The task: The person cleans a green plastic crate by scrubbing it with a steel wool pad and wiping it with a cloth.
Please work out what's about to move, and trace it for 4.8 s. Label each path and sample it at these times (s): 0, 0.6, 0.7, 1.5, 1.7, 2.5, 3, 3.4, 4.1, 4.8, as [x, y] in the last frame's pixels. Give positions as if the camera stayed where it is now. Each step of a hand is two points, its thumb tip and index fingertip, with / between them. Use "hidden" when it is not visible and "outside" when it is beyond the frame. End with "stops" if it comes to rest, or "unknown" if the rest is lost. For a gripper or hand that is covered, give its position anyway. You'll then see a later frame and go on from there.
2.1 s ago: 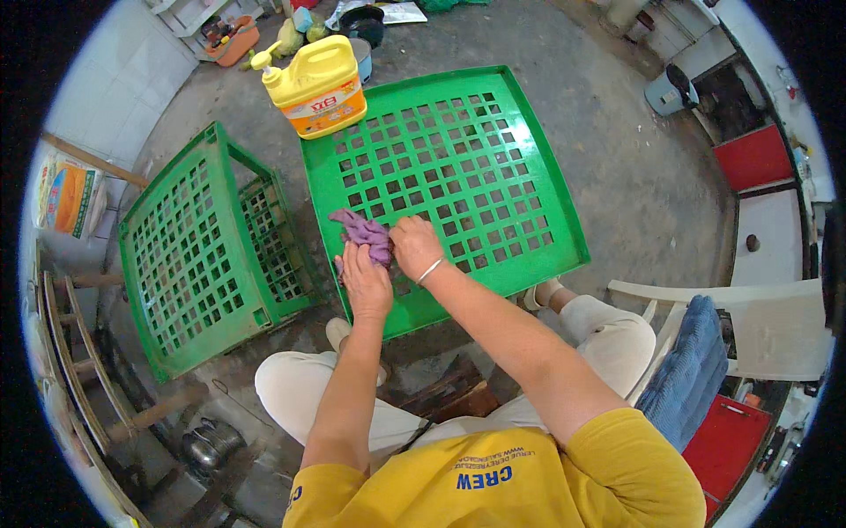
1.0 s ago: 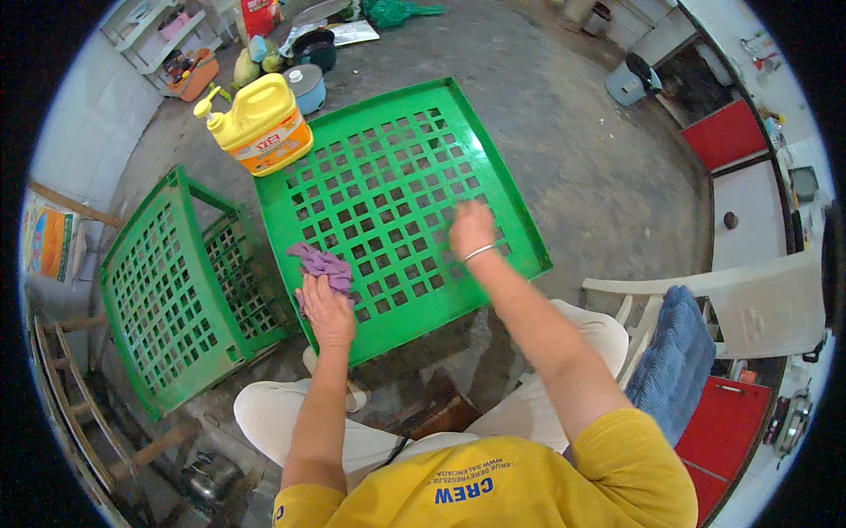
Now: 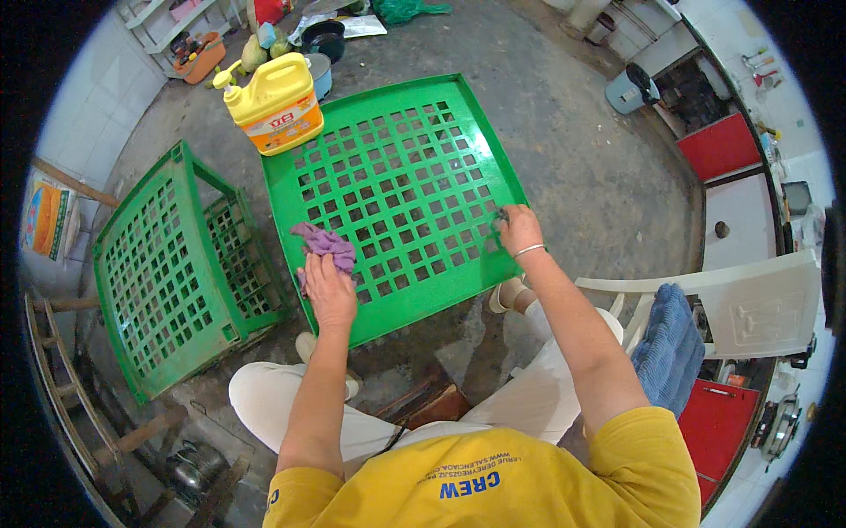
steel wool pad: [501, 218] [500, 225] [452, 245] [359, 284] [443, 265] [470, 260] [473, 255] [476, 251] [504, 241] [501, 255]
purple cloth: [326, 249] [327, 249] [322, 252] [325, 250] [326, 250] [324, 250] [328, 254] [333, 255] [345, 252] [342, 259]
left hand: [341, 273]/[326, 254] [345, 275]/[328, 255] [342, 276]/[325, 256] [340, 272]/[326, 254] [341, 273]/[327, 253] [339, 270]/[325, 253] [366, 268]/[337, 243] [391, 282]/[365, 250] [350, 250]/[328, 221] [496, 268]/[500, 242]
right hand: [495, 224]/[500, 216] [504, 229]/[502, 226] [458, 253]/[455, 249] [370, 299]/[372, 297] [448, 274]/[445, 271] [474, 273]/[470, 268] [520, 246]/[524, 242] [479, 270]/[484, 252] [499, 253]/[514, 231] [535, 254]/[531, 261]

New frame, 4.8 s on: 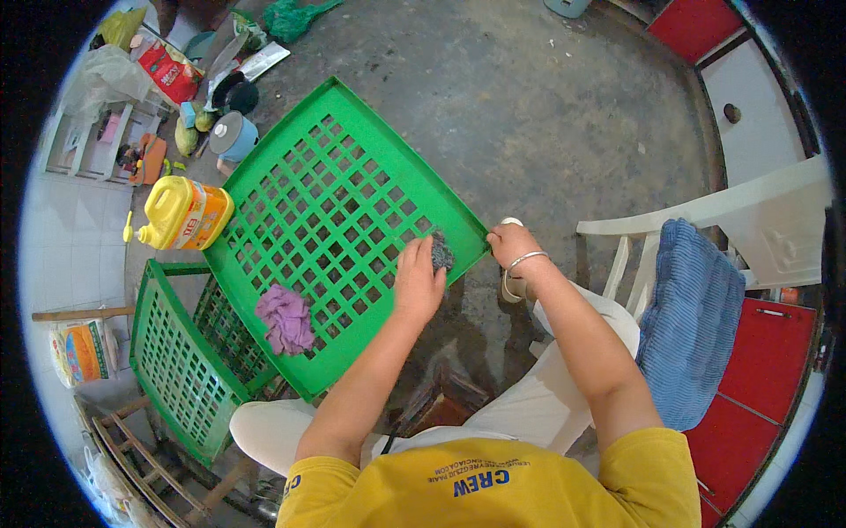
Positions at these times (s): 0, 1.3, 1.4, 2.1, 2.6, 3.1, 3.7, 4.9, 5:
steel wool pad: [442, 253] [454, 264] [455, 253] [466, 236] [463, 233] [479, 242] [484, 237] [484, 237] [492, 241]
left hand: [442, 268]/[434, 240] [433, 278]/[455, 266] [440, 272]/[461, 258] [459, 253]/[468, 239] [454, 246]/[464, 232] [468, 254]/[486, 246] [467, 250]/[484, 240] [468, 242]/[484, 228] [477, 248]/[494, 238]
right hand: [489, 232]/[492, 238] [486, 230]/[494, 235] [486, 228]/[494, 234] [483, 230]/[491, 234] [483, 227]/[491, 234] [490, 221]/[492, 235] [491, 214]/[491, 235] [499, 212]/[491, 231] [501, 214]/[494, 231]

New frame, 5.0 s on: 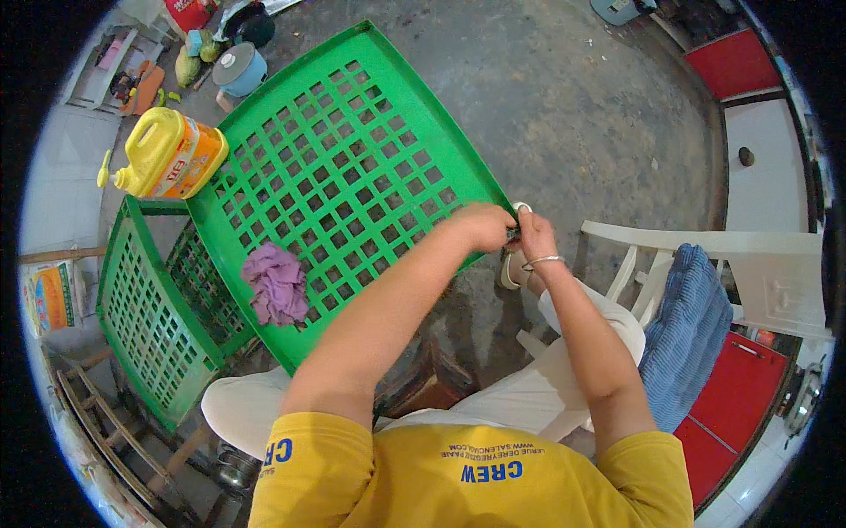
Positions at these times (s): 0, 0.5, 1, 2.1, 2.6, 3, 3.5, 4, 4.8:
steel wool pad: [510, 232] [454, 269] [473, 199] [454, 212] [445, 180] [366, 96] [341, 78] [379, 118] [330, 80]
left hand: [495, 237]/[512, 229] [435, 271]/[458, 266] [467, 212]/[475, 200] [433, 229]/[429, 188] [300, 270]/[271, 248] [304, 274]/[273, 250] stops
right hand: [524, 206]/[511, 220] [523, 201]/[510, 211] [506, 197]/[500, 200] [475, 203]/[488, 178] [448, 189]/[458, 166] [373, 104]/[376, 77] [363, 88]/[347, 63] [397, 137]/[387, 120] [340, 95]/[334, 84]

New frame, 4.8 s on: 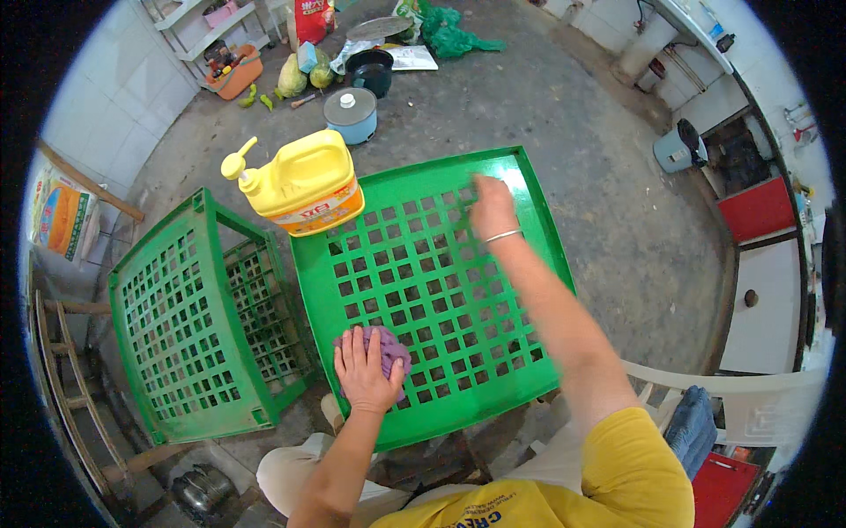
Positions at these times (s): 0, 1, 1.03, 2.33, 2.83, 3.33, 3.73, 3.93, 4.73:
steel wool pad: [477, 189] [459, 265] [459, 274] [466, 225] [391, 220] [370, 224] [428, 189] [415, 203] [408, 240]
right hand: [474, 203]/[472, 190] [469, 283]/[459, 264] [475, 289]/[463, 269] [469, 235]/[471, 233] [405, 231]/[404, 225] [381, 233]/[383, 234] [436, 202]/[431, 191] [420, 215]/[421, 209] [415, 251]/[411, 241]

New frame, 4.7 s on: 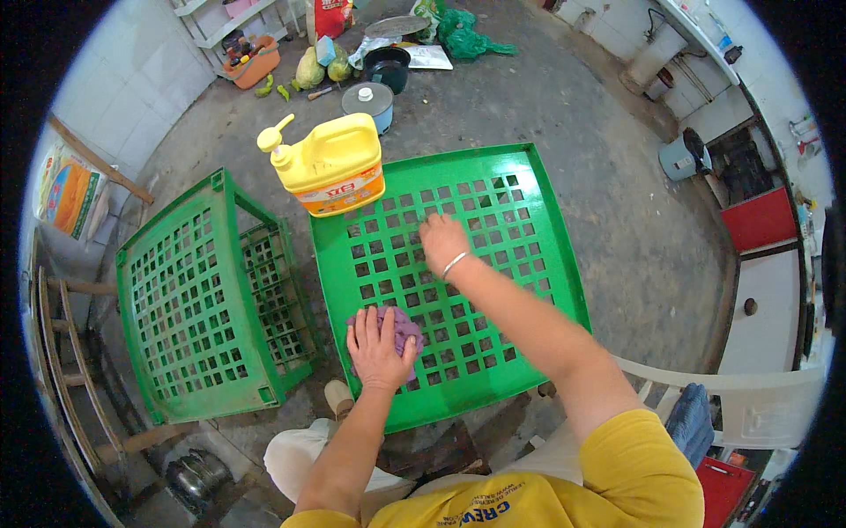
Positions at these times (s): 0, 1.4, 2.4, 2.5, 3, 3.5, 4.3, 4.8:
steel wool pad: [426, 226] [360, 229] [398, 197] [406, 244] [406, 234] [402, 220] [444, 235] [420, 257]
right hand: [431, 238]/[428, 228] [374, 250]/[366, 239] [403, 215]/[403, 209] [409, 254]/[410, 250] [407, 252]/[409, 247] [415, 239]/[404, 223] [454, 248]/[449, 241] [429, 276]/[420, 258]

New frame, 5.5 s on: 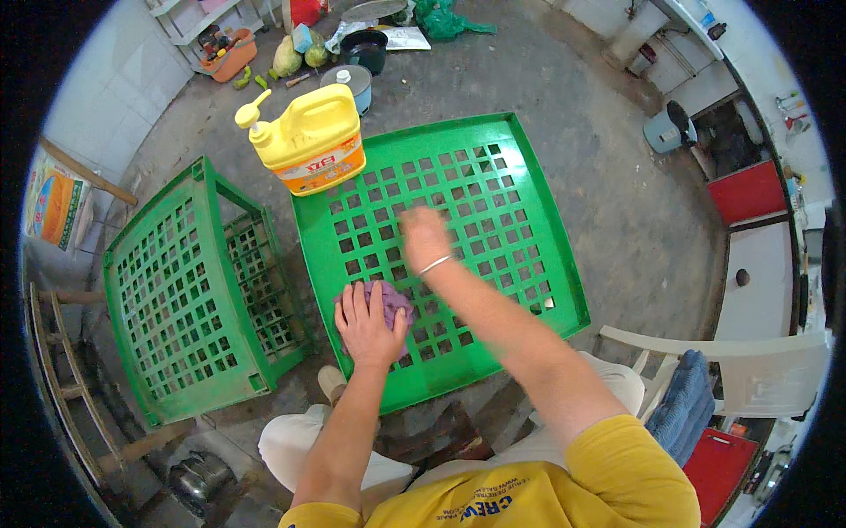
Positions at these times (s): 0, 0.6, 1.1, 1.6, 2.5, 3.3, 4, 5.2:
steel wool pad: [407, 218] [374, 220] [492, 195] [535, 204] [492, 189] [490, 251] [425, 156] [185, 341]
right hand: [411, 228]/[411, 224] [390, 237]/[385, 227] [483, 206]/[484, 203] [523, 219]/[521, 210] [498, 211]/[494, 200] [499, 268]/[493, 262] [435, 159]/[433, 155] [423, 293]/[429, 266]

